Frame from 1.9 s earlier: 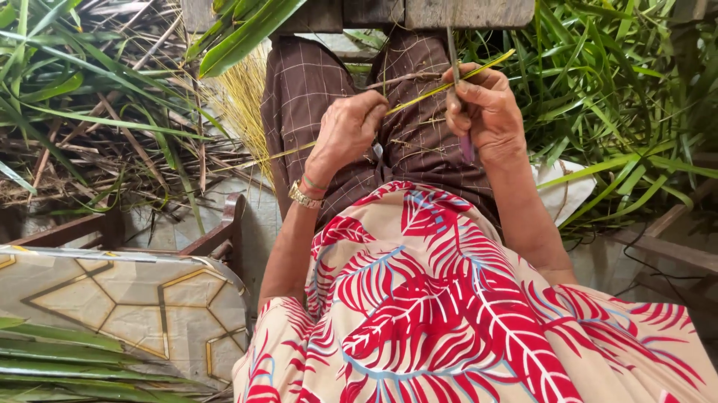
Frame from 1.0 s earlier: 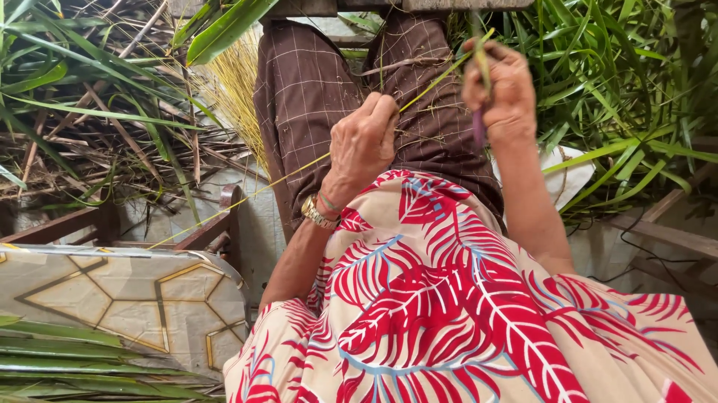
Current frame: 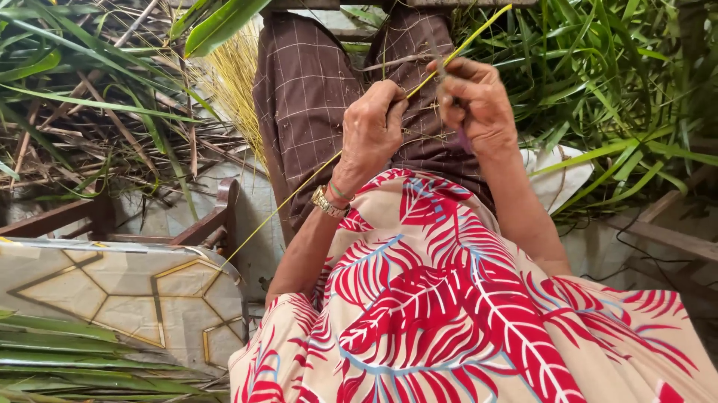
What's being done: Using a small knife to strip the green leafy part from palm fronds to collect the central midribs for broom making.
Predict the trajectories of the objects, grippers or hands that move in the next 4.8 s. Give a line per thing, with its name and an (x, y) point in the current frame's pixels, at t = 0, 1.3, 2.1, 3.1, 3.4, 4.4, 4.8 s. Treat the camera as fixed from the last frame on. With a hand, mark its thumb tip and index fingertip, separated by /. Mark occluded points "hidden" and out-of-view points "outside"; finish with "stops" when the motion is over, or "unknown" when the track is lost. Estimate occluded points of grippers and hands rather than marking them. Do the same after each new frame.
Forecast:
small knife with purple handle: (449, 87) (447, 108) (554, 72) (484, 87) (482, 89) (471, 94) (420, 97)
thin yellow palm midrib: (376, 121) (378, 132) (360, 135) (203, 140) hidden hidden hidden
left hand: (400, 101)/(399, 107) (399, 110)/(396, 117) (373, 120)/(368, 131) (188, 119)/(183, 118) (234, 143)/(238, 135) (230, 32)/(233, 10) (296, 41)/(293, 50)
right hand: (440, 83)/(445, 74) (434, 97)/(424, 81) (564, 20)/(562, 16) (477, 70)/(474, 70) (474, 72)/(474, 71) (461, 78)/(461, 75) (413, 93)/(410, 85)

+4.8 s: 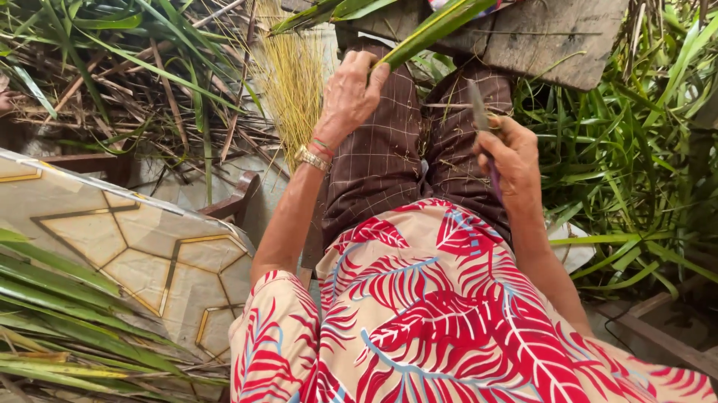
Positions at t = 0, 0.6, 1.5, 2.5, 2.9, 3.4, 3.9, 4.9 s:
small knife with purple handle: (485, 140) (444, 134) (522, 106) (550, 137) (501, 153) (622, 162) (589, 152) (522, 144)
palm leaflet with yellow midrib: (432, 31) (451, 58) (474, 78) (437, 59) (531, 85) (452, 70) (482, 78) (506, 118)
green palm leaf strip: hidden hidden hidden (509, 81) (510, 76) (615, 142) hidden hidden
left hand: (383, 65)/(375, 71) (412, 84)/(406, 93) (393, 115)/(385, 123) (418, 90)/(418, 97) (492, 130)/(491, 136) (482, 108)/(492, 109) (461, 111)/(460, 119) (451, 164)/(448, 177)
right hand: (480, 134)/(478, 127) (439, 134)/(439, 134) (521, 70)/(526, 71) (544, 114)/(537, 113) (511, 117)/(508, 115) (621, 147)/(645, 151) (587, 145)/(597, 134) (524, 120)/(527, 101)

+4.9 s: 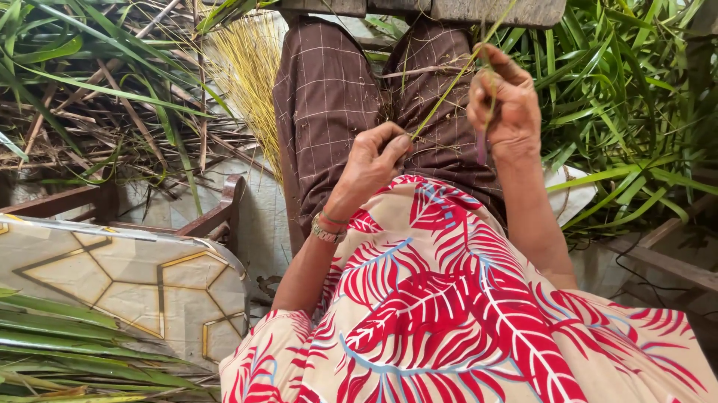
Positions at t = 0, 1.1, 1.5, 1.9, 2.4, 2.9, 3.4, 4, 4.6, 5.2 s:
small knife with purple handle: (485, 101) (567, 75) (533, 92) (428, 124) (427, 124) (465, 89) (492, 91) (455, 97) (492, 93) (458, 106)
palm leaflet with yellow midrib: (460, 76) (431, 86) (402, 65) (449, 58) (448, 62) (444, 75) (440, 90) (435, 83) (415, 108) (393, 94)
left hand: (409, 138)/(409, 153) (290, 156)/(287, 165) (334, 125)/(336, 129) (409, 97)/(413, 102) (407, 109)/(411, 118) (398, 128)/(396, 140) (380, 140)/(376, 154) (419, 101)/(416, 104) (367, 143)/(364, 150) (373, 115)/(375, 121)
right hand: (482, 74)/(482, 51) (594, 21)/(605, 10) (529, 73)/(530, 31) (421, 119)/(418, 88) (422, 119)/(420, 91) (460, 79)/(458, 55) (492, 52)/(498, 31) (451, 90)/(450, 69) (494, 59)/(492, 41) (450, 98)/(448, 73)

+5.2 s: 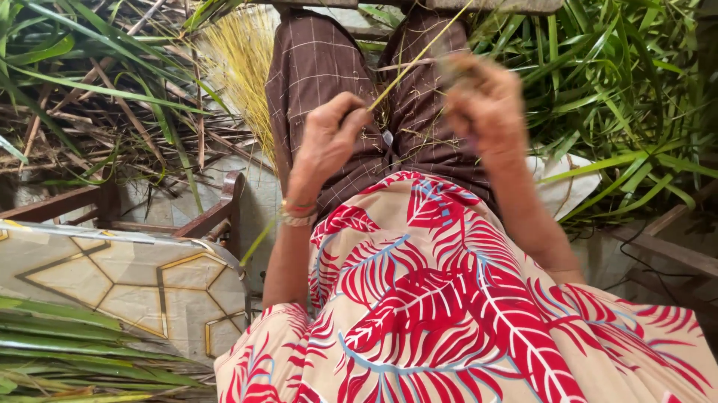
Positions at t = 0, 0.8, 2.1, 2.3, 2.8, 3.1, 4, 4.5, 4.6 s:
small knife with purple handle: (454, 101) (496, 75) (465, 90) (496, 75) (429, 134) (408, 136) (462, 72) (457, 83) (474, 87)
palm leaflet with yellow midrib: (387, 90) (406, 117) (399, 116) (392, 117) (174, 32) (131, 69) (369, 93) (365, 117) (365, 120)
left hand: (367, 112)/(370, 118) (369, 146)/(369, 158) (380, 128)/(382, 144) (357, 143)/(358, 156) (160, 36)/(172, 13) (221, 78)/(220, 58) (382, 88)/(381, 92) (387, 100)/(382, 110) (385, 105)/(380, 114)
right hand: (446, 93)/(443, 67) (499, 38)/(497, 32) (460, 68)/(455, 50) (502, 41)/(496, 25) (417, 118)/(410, 97) (405, 86)/(380, 56) (458, 55)/(460, 32) (448, 70)/(456, 58) (467, 49)/(463, 43)

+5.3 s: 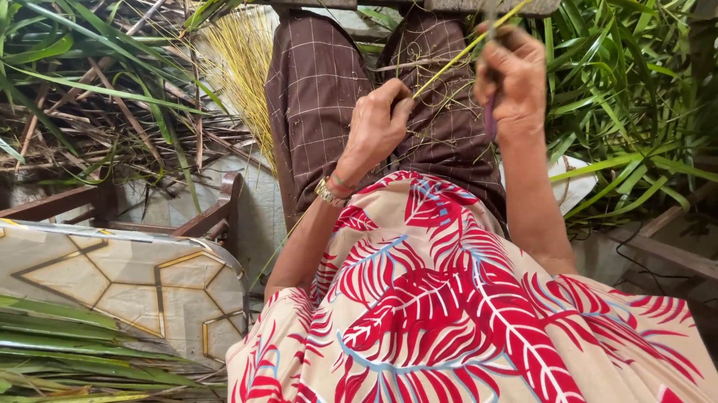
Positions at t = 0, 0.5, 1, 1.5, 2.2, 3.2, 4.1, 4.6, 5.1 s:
small knife with purple handle: (490, 73) (510, 79) (526, 84) (452, 105) (439, 115) (524, 83) (480, 91) (493, 82) (452, 100)
palm leaflet with yellow midrib: (398, 112) (396, 126) (385, 128) (400, 126) (397, 129) (388, 129) hidden hidden hidden
left hand: (408, 101)/(404, 108) (409, 112)/(407, 121) (396, 112)/(397, 124) (413, 110)/(412, 121) (413, 115)/(415, 119) (398, 114)/(399, 119) (210, 128)/(211, 119) (245, 62)/(232, 45) (272, 0)/outside
right hand: (479, 48)/(480, 34) (516, 31)/(508, 29) (516, 53)/(515, 32) (447, 96)/(442, 83) (435, 120)/(434, 98) (513, 49)/(519, 42) (471, 73)/(478, 71) (482, 69)/(490, 62) (444, 97)/(447, 85)

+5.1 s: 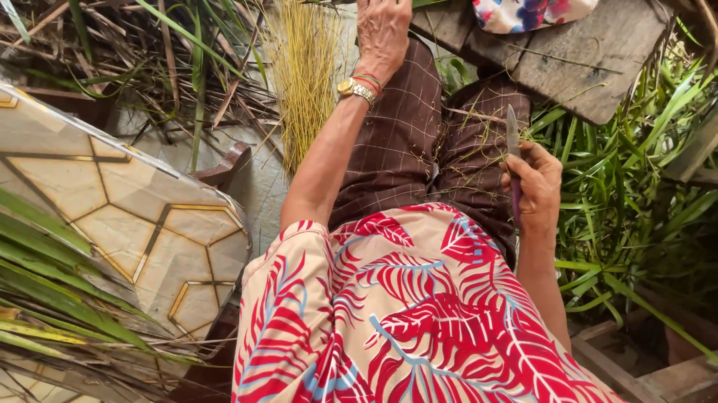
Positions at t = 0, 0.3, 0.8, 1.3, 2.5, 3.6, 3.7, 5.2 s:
small knife with purple handle: (514, 162) (501, 151) (495, 148) (480, 130) (557, 122) (529, 163) (545, 156) (503, 168)
palm leaflet with yellow midrib: hidden hidden (467, 17) (500, 44) (534, 84) (576, 128) (584, 123) (527, 132)
left hand: (385, 14)/(405, 1) (403, 22)/outside (399, 41)/(418, 26) (445, 60)/(442, 61) (432, 96)/(411, 103) (532, 143)/(529, 143) (540, 142)/(538, 143) (498, 144)/(502, 145)
right hand: (508, 157)/(514, 148) (496, 148)/(500, 140) (489, 147)/(495, 140) (474, 126)/(477, 120) (563, 94)/(571, 96) (548, 132)/(545, 144) (547, 133)/(548, 147) (500, 171)/(512, 146)

